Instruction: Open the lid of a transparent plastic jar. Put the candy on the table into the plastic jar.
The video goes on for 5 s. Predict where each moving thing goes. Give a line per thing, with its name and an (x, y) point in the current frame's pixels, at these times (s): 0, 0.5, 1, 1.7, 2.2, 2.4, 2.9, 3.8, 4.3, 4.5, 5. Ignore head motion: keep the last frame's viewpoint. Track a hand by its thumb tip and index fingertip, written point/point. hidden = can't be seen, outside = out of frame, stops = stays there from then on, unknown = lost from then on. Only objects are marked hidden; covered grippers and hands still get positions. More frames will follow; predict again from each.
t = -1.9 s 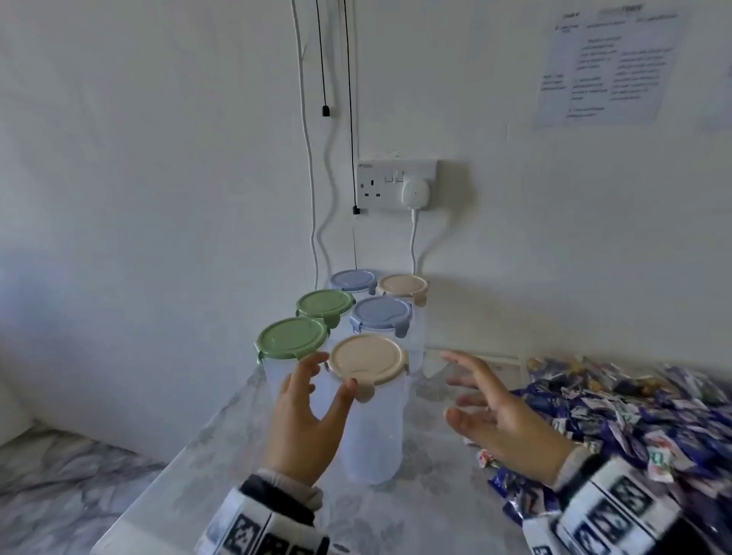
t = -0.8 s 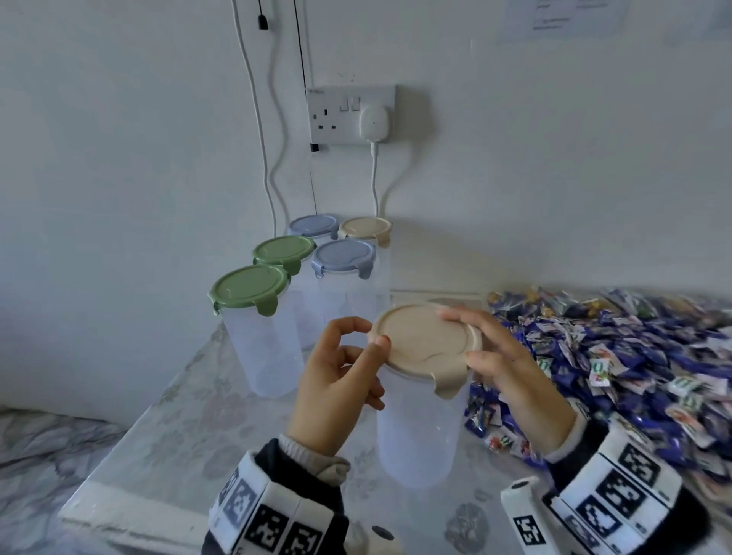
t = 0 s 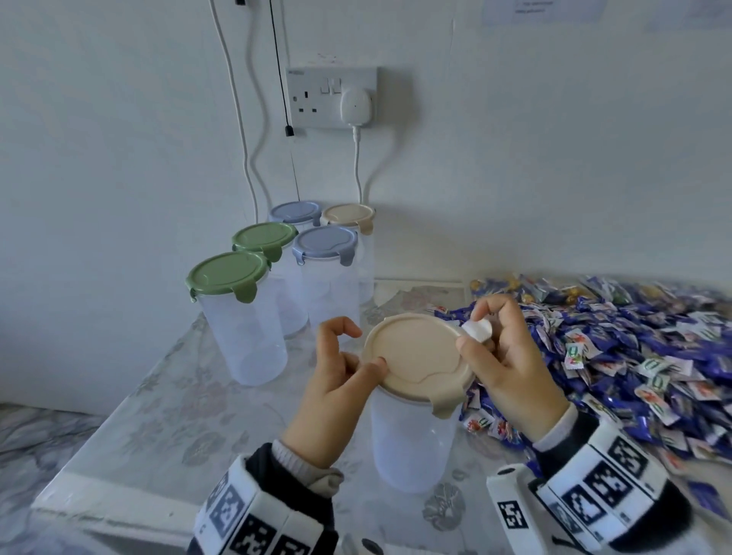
clear plastic jar: (413, 426) (422, 426) (421, 426) (422, 420) (420, 420) (424, 416) (420, 406) (410, 361) (411, 353) stops
beige clip-on lid: (419, 356) (427, 358) (423, 356) (426, 350) (420, 340) (378, 329) (310, 400) (326, 401) stops
left hand: (376, 366)/(361, 338) (367, 330)/(366, 305) (398, 364)/(397, 327) (411, 369)/(416, 347) (385, 341)/(402, 329) (342, 327)/(353, 310) (298, 416)/(309, 402) (385, 319)/(393, 299) (387, 304)/(383, 279) (452, 312)/(465, 290) (578, 386)/(546, 340)
right hand: (454, 338)/(465, 323) (457, 328)/(459, 302) (467, 353)/(470, 322) (474, 338)/(467, 335) (491, 325)/(474, 304) (485, 336)/(447, 331) (468, 351)/(435, 343) (453, 322)/(443, 287) (465, 319)/(453, 286) (507, 339)/(499, 310) (600, 367)/(616, 326)

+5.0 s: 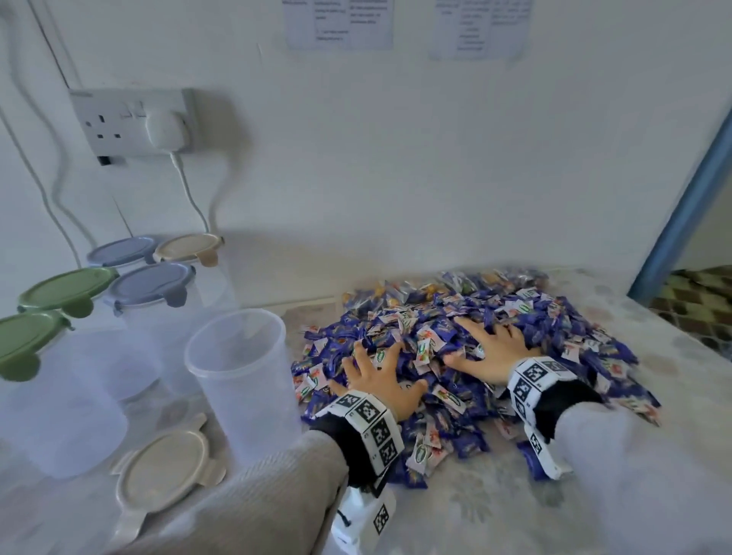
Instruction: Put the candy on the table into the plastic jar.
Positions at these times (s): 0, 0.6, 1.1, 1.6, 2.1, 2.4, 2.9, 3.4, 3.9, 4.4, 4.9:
handful of wrapped candies: hidden (372, 349) (379, 305) (244, 284) (260, 440) (260, 440) (260, 440) hidden hidden hidden hidden
handful of wrapped candies: hidden (473, 336) (482, 306) (439, 304) (420, 310) (354, 270) (235, 268) (240, 302) (232, 326) hidden hidden
left hand: (426, 380)/(399, 342) (401, 351)/(384, 340) (389, 298)/(381, 292) (230, 264)/(225, 271) (252, 299)/(261, 304) (254, 342)/(231, 300) (261, 366)/(212, 312) (266, 365)/(209, 313) (262, 367)/(211, 313) (265, 362)/(198, 308) (430, 472)/(398, 377)
right hand: (442, 358)/(455, 316) (456, 340)/(455, 326) (464, 303)/(462, 302) (425, 304)/(423, 303) (402, 311)/(399, 309) (330, 272)/(327, 272) (217, 274)/(215, 265) (196, 250)/(207, 300) (230, 253)/(212, 285) (285, 283)/(254, 293) (493, 403)/(505, 358)

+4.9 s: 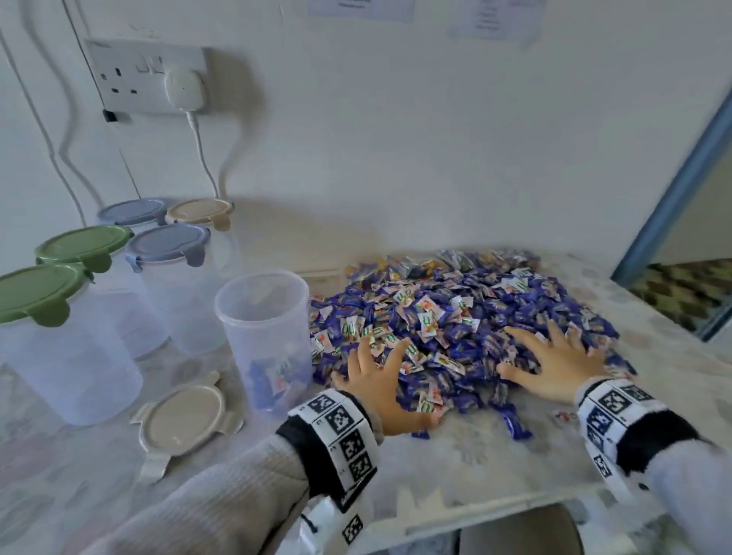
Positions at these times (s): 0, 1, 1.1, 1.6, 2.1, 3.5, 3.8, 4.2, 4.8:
handful of wrapped candies: hidden (383, 346) (380, 339) (340, 207) (283, 266) hidden hidden hidden hidden
handful of wrapped candies: hidden (501, 356) (502, 347) (476, 313) (446, 309) (283, 285) (267, 292) hidden hidden
left hand: (437, 421)/(407, 339) (403, 366)/(389, 347) (398, 353)/(386, 337) (346, 207)/(343, 210) (285, 266)/(277, 269) (282, 319)/(232, 267) (284, 319)/(231, 268) (279, 329)/(229, 271) (285, 318)/(228, 270)
right hand: (494, 364)/(504, 327) (487, 366)/(486, 348) (489, 351)/(488, 341) (461, 314)/(463, 308) (427, 310)/(432, 303) (238, 274)/(248, 269) (235, 241)/(238, 262) (239, 341)/(239, 316) (288, 275)/(285, 271)

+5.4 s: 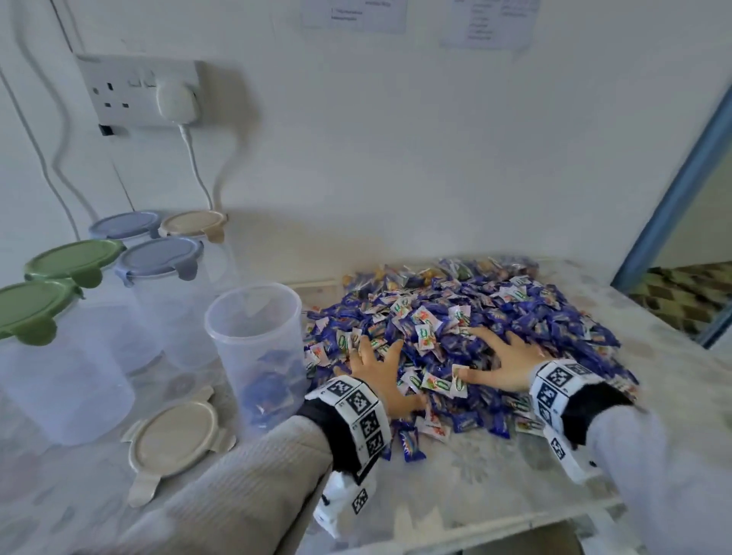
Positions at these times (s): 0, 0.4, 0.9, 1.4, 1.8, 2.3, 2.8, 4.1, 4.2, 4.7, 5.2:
handful of wrapped candies: hidden hidden (379, 337) (363, 247) (263, 313) hidden hidden hidden hidden hidden hidden
handful of wrapped candies: hidden hidden (473, 331) (469, 294) (445, 298) (359, 258) (258, 296) (257, 287) (260, 290) hidden hidden
left hand: (425, 399)/(398, 339) (416, 387)/(398, 341) (395, 349)/(385, 339) (357, 242)/(348, 242) (265, 303)/(262, 299) (298, 314)/(255, 259) (287, 345)/(224, 279) (279, 349)/(228, 282) (278, 348)/(228, 282) (312, 329)/(275, 279) (426, 446)/(411, 365)
right hand: (452, 373)/(465, 328) (444, 375)/(455, 338) (459, 336)/(470, 315) (452, 298)/(462, 284) (427, 306)/(440, 287) (345, 269)/(350, 273) (243, 335)/(233, 308) (249, 241)/(235, 277) (253, 243)/(235, 282) (372, 302)/(356, 308) (450, 417)/(455, 347)

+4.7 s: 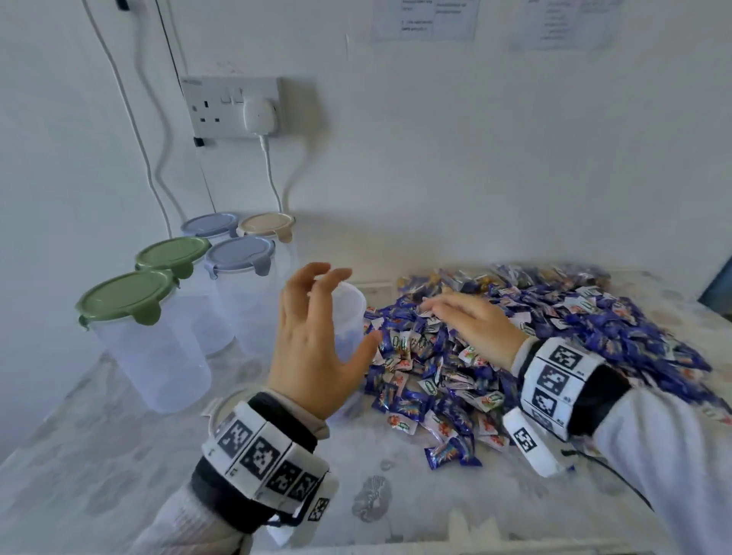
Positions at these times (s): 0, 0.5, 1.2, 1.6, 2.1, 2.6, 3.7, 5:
handful of wrapped candies: hidden hidden (441, 365) (451, 299) (330, 301) hidden hidden hidden
handful of wrapped candies: hidden hidden (519, 368) (524, 337) (498, 318) (379, 266) hidden hidden
left hand: (379, 327)/(347, 277) (481, 454)/(467, 371) (456, 378)/(449, 366) (457, 300)/(455, 297) (342, 300)/(333, 295) (345, 339)/(294, 275) (337, 335)/(293, 284) (486, 433)/(485, 386)
right hand: (432, 305)/(416, 310) (508, 428)/(514, 356) (515, 377)/(511, 359) (515, 347)/(512, 335) (487, 322)/(485, 302) (372, 263)/(373, 259) (310, 233)/(285, 274) (526, 455)/(514, 401)

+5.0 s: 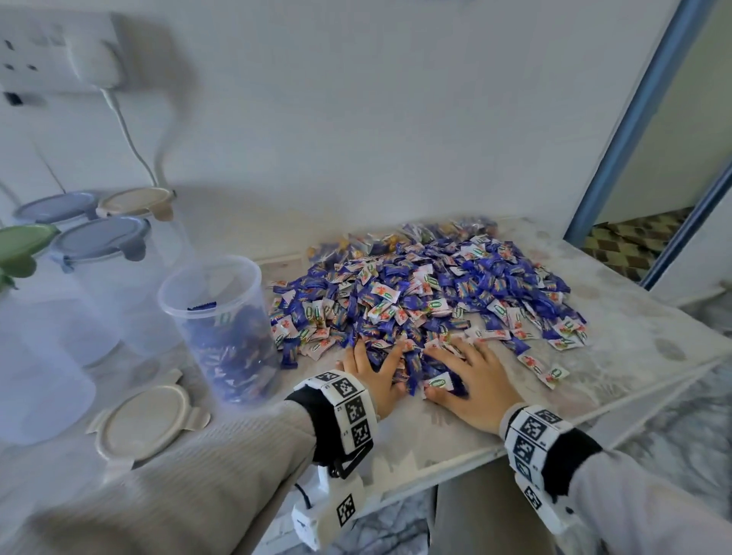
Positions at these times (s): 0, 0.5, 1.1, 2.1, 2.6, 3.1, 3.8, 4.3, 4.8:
handful of wrapped candies: hidden (372, 341) (333, 258) hidden hidden hidden hidden hidden hidden
handful of wrapped candies: hidden (451, 359) (456, 333) (297, 243) (212, 269) (208, 291) hidden hidden hidden
left hand: (400, 380)/(397, 338) (393, 358)/(387, 343) (356, 265)/(358, 273) (234, 310)/(174, 254) (221, 312)/(178, 263) (228, 309)/(184, 266) (294, 313)/(291, 282) (422, 398)/(367, 352) (445, 369)/(402, 310)
right hand: (430, 390)/(422, 346) (429, 375)/(436, 359) (433, 333)/(436, 308) (278, 260)/(281, 244) (163, 260)/(187, 262) (168, 210)/(171, 226) (349, 269)/(334, 263) (513, 365)/(530, 334) (499, 333)/(518, 307)

